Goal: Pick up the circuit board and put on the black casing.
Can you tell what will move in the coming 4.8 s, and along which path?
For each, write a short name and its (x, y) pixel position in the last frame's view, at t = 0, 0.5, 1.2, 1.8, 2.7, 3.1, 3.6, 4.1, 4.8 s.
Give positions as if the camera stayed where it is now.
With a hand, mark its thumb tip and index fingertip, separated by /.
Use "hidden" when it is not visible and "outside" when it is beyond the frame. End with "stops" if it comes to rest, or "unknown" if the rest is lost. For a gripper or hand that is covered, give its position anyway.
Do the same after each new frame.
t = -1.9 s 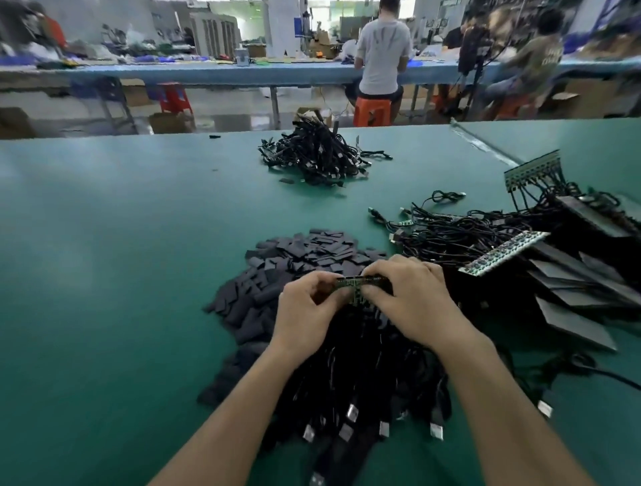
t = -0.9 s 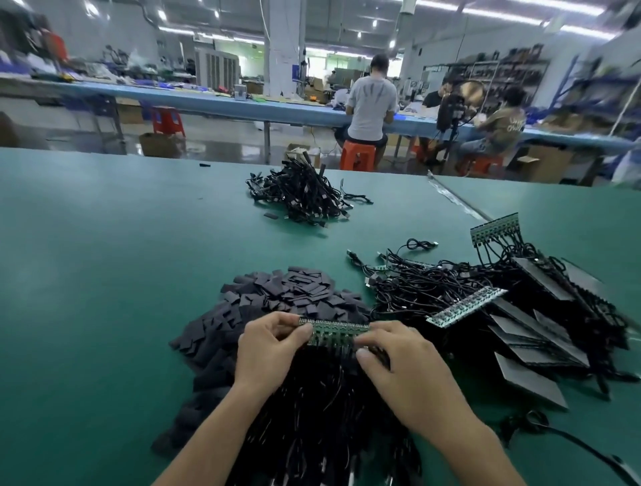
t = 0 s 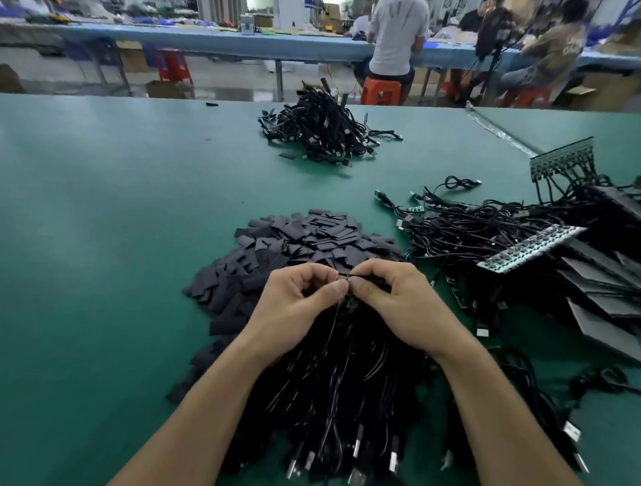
small circuit board with USB cable: hidden hidden hidden (295, 261) (300, 257) (317, 267) (321, 272) (327, 277) (327, 279)
black sleeve casing: hidden hidden hidden hidden hidden hidden (363, 254) (352, 292) (366, 281)
left hand: (345, 285)/(345, 288) (345, 281)/(345, 278) (340, 278)/(340, 281) (286, 235)/(297, 247) (292, 262)/(302, 258) (307, 270)/(320, 259) (306, 270)/(314, 283) (313, 269)/(321, 283) (315, 269)/(321, 290)
right hand: (347, 281)/(341, 281) (345, 277)/(344, 284) (340, 271)/(333, 282) (404, 247)/(391, 253) (340, 287)/(354, 271) (341, 285)/(352, 277) (361, 269)/(358, 244) (333, 307)/(337, 279) (348, 284)/(347, 272)

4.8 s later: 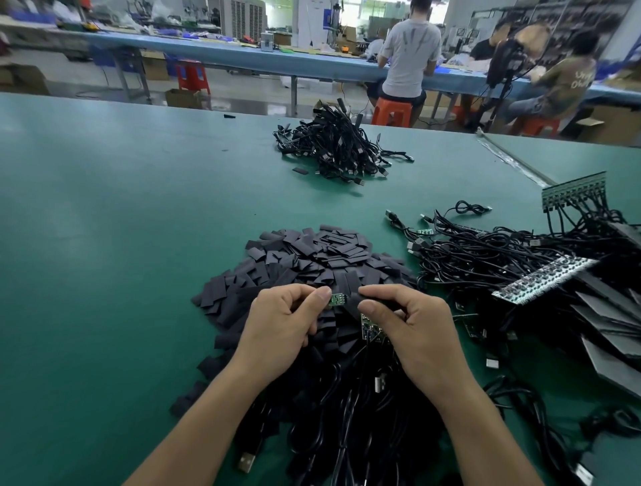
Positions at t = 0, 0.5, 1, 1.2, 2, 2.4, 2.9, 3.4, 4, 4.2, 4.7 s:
small circuit board with USB cable: (338, 299) (338, 303) (340, 308) (340, 313) (335, 317) (334, 316) (331, 316) (324, 298) (325, 301) (333, 294) (251, 193)
black sleeve casing: (377, 304) (368, 306) (371, 310) (366, 316) (359, 320) (359, 319) (356, 320) (340, 289) (340, 295) (351, 288) (258, 181)
left hand: (326, 287)/(331, 309) (327, 288)/(332, 312) (330, 292)/(330, 319) (334, 293)/(336, 320) (331, 318)/(335, 312) (333, 318)/(334, 307) (332, 318)/(333, 305) (321, 302)/(317, 295) (323, 304)/(315, 297) (336, 310)/(330, 291) (246, 201)/(250, 213)
right hand: (358, 305)/(358, 293) (351, 317)/(352, 295) (351, 321)/(353, 301) (346, 328)/(350, 300) (342, 332)/(343, 303) (342, 326)/(344, 304) (336, 329)/(339, 301) (346, 306)/(359, 268) (344, 306)/(351, 284) (362, 291)/(372, 286) (362, 319)/(373, 312)

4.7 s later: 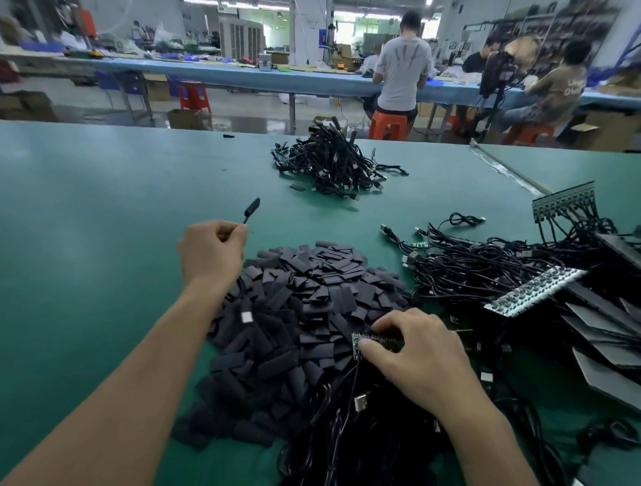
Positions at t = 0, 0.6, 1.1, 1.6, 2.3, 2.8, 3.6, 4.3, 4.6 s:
green circuit board panel with black cables: (371, 344) (378, 328) (368, 338) (370, 349) (365, 338) (355, 338) (376, 352) (370, 347) (368, 346)
small circuit board with USB cable: (245, 218) (250, 255) stops
black sleeve casing: (252, 206) (259, 244) stops
black sleeve casing: hidden hidden hidden hidden hidden hidden hidden (359, 326) (374, 310)
left hand: (242, 224)/(246, 235) (368, 332)/(367, 322) (361, 330)/(358, 333) (364, 337)/(362, 343) (353, 323)/(353, 319) (357, 330)/(346, 331) (327, 288)/(329, 308) (305, 305)/(303, 294) (303, 313)/(311, 300)
right hand: (356, 337)/(367, 329) (360, 325)/(362, 318) (359, 320)/(359, 321) (365, 333)/(359, 340) (359, 313)/(359, 317) (352, 310)/(343, 320) (374, 303)/(370, 312) (337, 327)/(355, 325) (360, 312)/(360, 314)

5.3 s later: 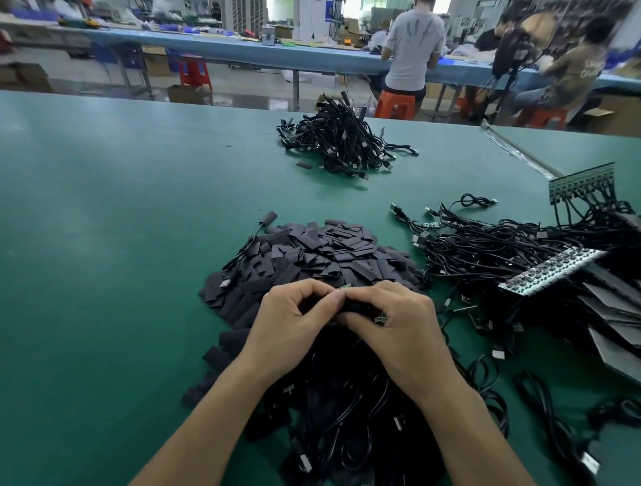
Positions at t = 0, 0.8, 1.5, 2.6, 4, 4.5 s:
small circuit board with USB cable: (343, 292) (342, 299) (342, 307) (337, 310) (322, 298) (339, 286)
black sleeve casing: (359, 308) (371, 302) (372, 310) (360, 311) (339, 293) (362, 280)
left hand: (339, 293)/(346, 302) (327, 297)/(340, 293) (334, 306)/(344, 301) (331, 306)/(328, 289) (322, 297)/(315, 291) (338, 301)/(334, 293)
right hand: (339, 316)/(335, 290) (353, 313)/(356, 295) (352, 319)/(353, 297) (348, 319)/(346, 296) (338, 314)/(351, 275) (375, 280)/(382, 278)

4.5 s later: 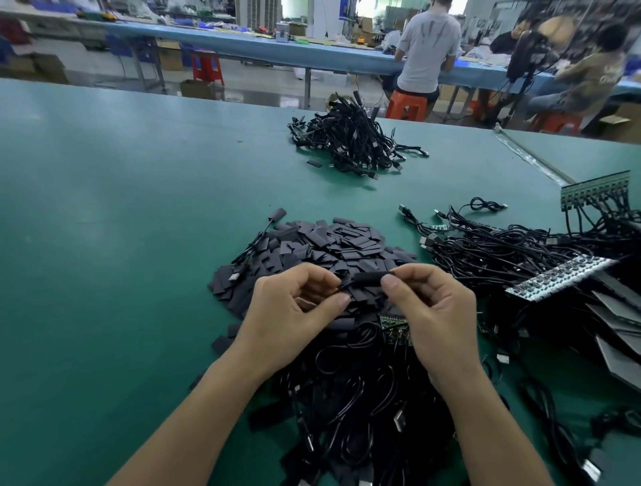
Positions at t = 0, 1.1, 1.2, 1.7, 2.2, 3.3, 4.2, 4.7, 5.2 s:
green circuit board panel with black cables: (394, 324) (393, 305) (390, 308) (384, 311) (385, 321) (380, 325) (436, 337) (468, 344) (468, 344)
small circuit board with USB cable: (346, 285) (257, 221) stops
black sleeve casing: (370, 279) (268, 213) stops
small circuit board with USB cable: hidden hidden hidden hidden hidden hidden (294, 228) (309, 248) (340, 287)
black sleeve casing: hidden hidden hidden hidden hidden hidden hidden (371, 272) (366, 291)
left hand: (344, 299)/(340, 290) (384, 302)/(384, 296) (378, 304)/(379, 301) (378, 300)/(380, 309) (374, 306)/(376, 314) (378, 308)/(370, 315) (286, 222)/(308, 231) (304, 249)/(300, 254) (333, 285)/(341, 285)
right hand: (381, 280)/(388, 278) (386, 296)/(391, 299) (384, 295)/(390, 299) (381, 297)/(376, 306) (384, 302)/(372, 315) (374, 306)/(367, 318) (393, 287)/(398, 268) (391, 278)/(384, 273) (376, 292)/(372, 281)

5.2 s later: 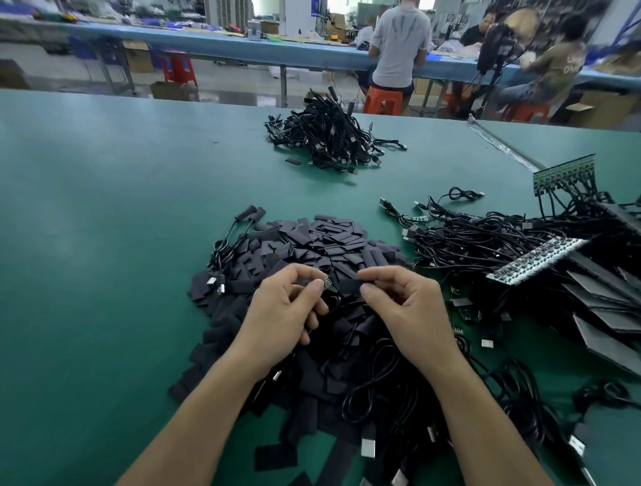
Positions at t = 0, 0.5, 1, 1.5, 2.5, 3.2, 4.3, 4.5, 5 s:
small circuit board with USB cable: (325, 284) (328, 286) (333, 294) (333, 296) (330, 302) (330, 303) (326, 303) (321, 295) (324, 297)
black sleeve casing: (352, 286) (358, 300) (365, 294) (365, 297) (359, 309) (354, 300) (345, 295) (340, 286) (341, 289)
left hand: (318, 282)/(327, 281) (337, 293)/(337, 310) (320, 289)/(331, 298) (322, 286)/(335, 300) (339, 301)/(339, 296) (326, 305)/(330, 305) (328, 307)/(322, 297) (325, 301)/(316, 292) (327, 303)/(316, 293)
right hand: (362, 286)/(357, 275) (336, 311)/(335, 284) (345, 301)/(349, 280) (345, 308)/(347, 287) (334, 321)/(335, 300) (341, 312)/(346, 289) (339, 306)/(349, 269) (347, 295)/(353, 272) (349, 288)/(357, 283)

